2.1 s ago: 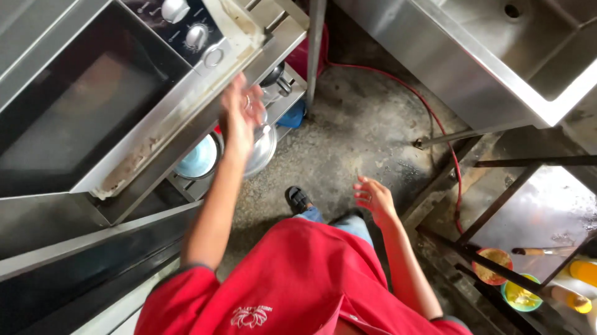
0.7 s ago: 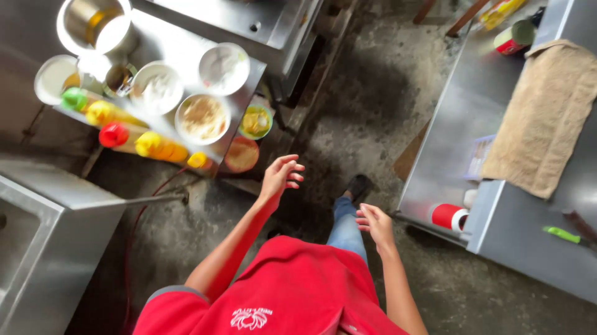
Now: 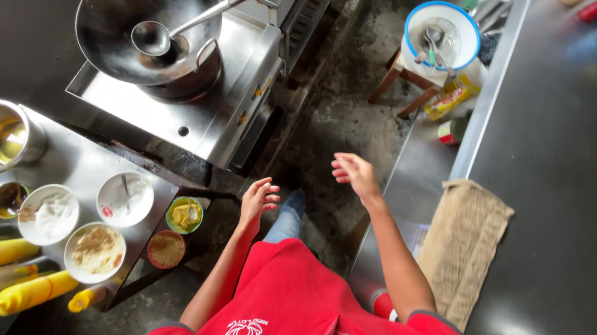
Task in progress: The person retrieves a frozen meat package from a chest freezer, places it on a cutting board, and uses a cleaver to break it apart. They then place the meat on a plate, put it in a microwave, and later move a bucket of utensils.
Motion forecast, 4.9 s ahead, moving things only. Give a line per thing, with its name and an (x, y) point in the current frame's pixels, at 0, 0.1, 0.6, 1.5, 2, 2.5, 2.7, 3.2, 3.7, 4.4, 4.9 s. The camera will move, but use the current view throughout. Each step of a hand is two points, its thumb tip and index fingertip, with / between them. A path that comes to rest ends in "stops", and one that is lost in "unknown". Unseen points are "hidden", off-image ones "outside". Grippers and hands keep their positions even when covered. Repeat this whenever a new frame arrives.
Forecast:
long-handled steel ladle: (185, 26) (185, 26) (186, 4) outside outside outside outside outside outside outside hidden
left hand: (269, 185)/(271, 180) (265, 158)/(267, 155) (233, 60)/(233, 60) (261, 69)/(242, 82) (268, 79)/(238, 84) (265, 69)/(237, 80) (267, 65)/(239, 79) (257, 63)/(236, 78) (269, 55)/(251, 52) outside outside
right hand: (339, 159)/(336, 156) (314, 112)/(312, 110) outside outside unknown

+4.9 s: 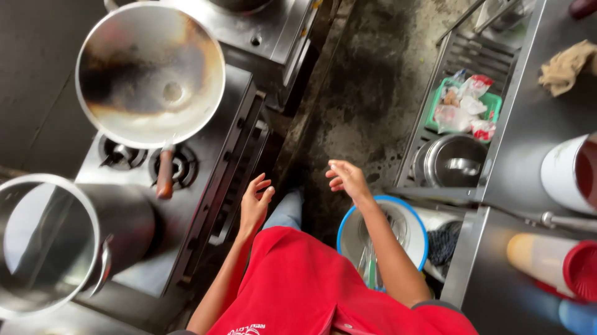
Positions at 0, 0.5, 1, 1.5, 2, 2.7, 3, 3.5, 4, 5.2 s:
steel spatula with dark handle: (375, 259) (375, 259) (375, 259) (375, 259) (375, 259) (375, 259) (375, 259) (381, 250) (397, 258) (384, 264)
left hand: (273, 189)/(264, 175) (334, 49)/(328, 39) outside (329, 1)/(314, 6) (355, 53)/(345, 68) (383, 202)/(385, 208) (376, 245)/(383, 253) (376, 258)/(377, 257) (392, 266)/(391, 268) (369, 258)/(372, 262)
right hand: (333, 166)/(332, 163) (398, 85)/(395, 88) outside outside (334, 19)/(329, 28) (354, 133)/(350, 133) (353, 169)/(350, 168) (354, 166)/(352, 164) (351, 173)/(349, 172) (356, 159)/(353, 157)

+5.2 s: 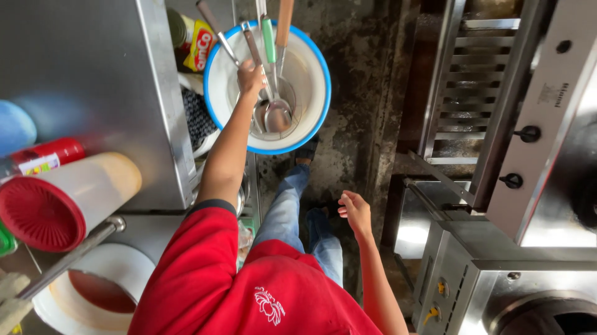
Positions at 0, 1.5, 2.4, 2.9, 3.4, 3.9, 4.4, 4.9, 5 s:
left hand: (260, 63)/(251, 56) outside outside outside outside outside outside outside outside
right hand: (345, 195)/(343, 192) outside outside outside outside outside outside outside outside

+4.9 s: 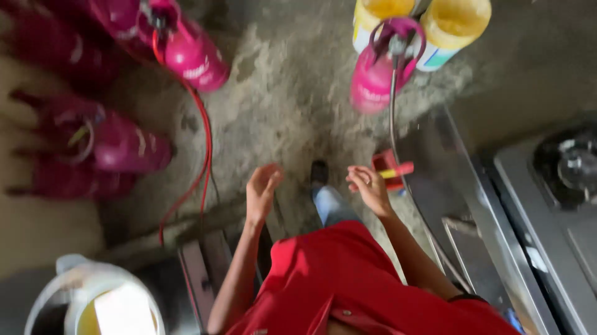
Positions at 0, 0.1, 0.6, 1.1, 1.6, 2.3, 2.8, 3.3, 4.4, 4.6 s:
left hand: (278, 176)/(276, 166) (271, 138)/(268, 131) outside outside outside outside outside outside outside outside
right hand: (351, 175)/(351, 171) (341, 130)/(339, 129) outside outside outside outside outside outside outside outside

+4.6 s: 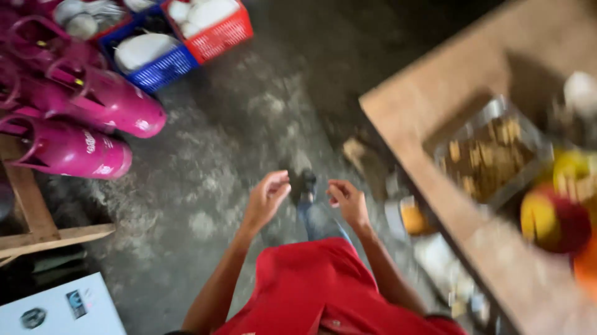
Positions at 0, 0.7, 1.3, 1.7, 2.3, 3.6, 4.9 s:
left hand: (289, 190)/(286, 176) outside outside outside outside outside outside
right hand: (332, 190)/(331, 185) outside outside outside outside outside outside

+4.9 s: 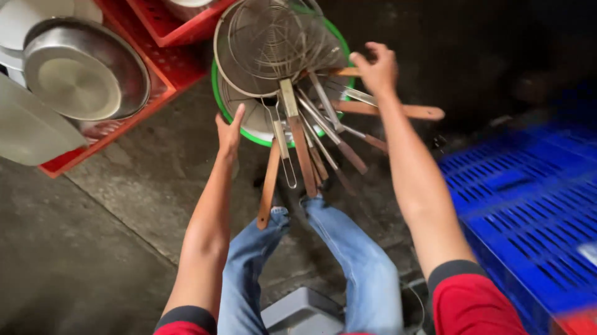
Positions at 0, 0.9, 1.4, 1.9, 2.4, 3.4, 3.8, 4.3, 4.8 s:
green-rimmed basin of strainers and utensils: (282, 76) (284, 95) (285, 96) (285, 86) (292, 88) (281, 76) (284, 81) (280, 76) (292, 77)
left hand: (241, 110)/(218, 114) (234, 118)/(223, 122) (235, 120)/(224, 124) (232, 111)/(218, 110) (239, 117)/(225, 113) (233, 110)/(220, 109) (233, 111)/(221, 112) (231, 111)/(219, 111) (234, 102)/(219, 101)
right hand: (353, 58)/(365, 51) (342, 85)/(347, 83) (347, 86)/(349, 83) (344, 70)/(347, 67) (351, 74)/(356, 68) (347, 67)/(351, 67) (346, 66)/(350, 63) (344, 62)/(348, 58) (353, 61)/(358, 57)

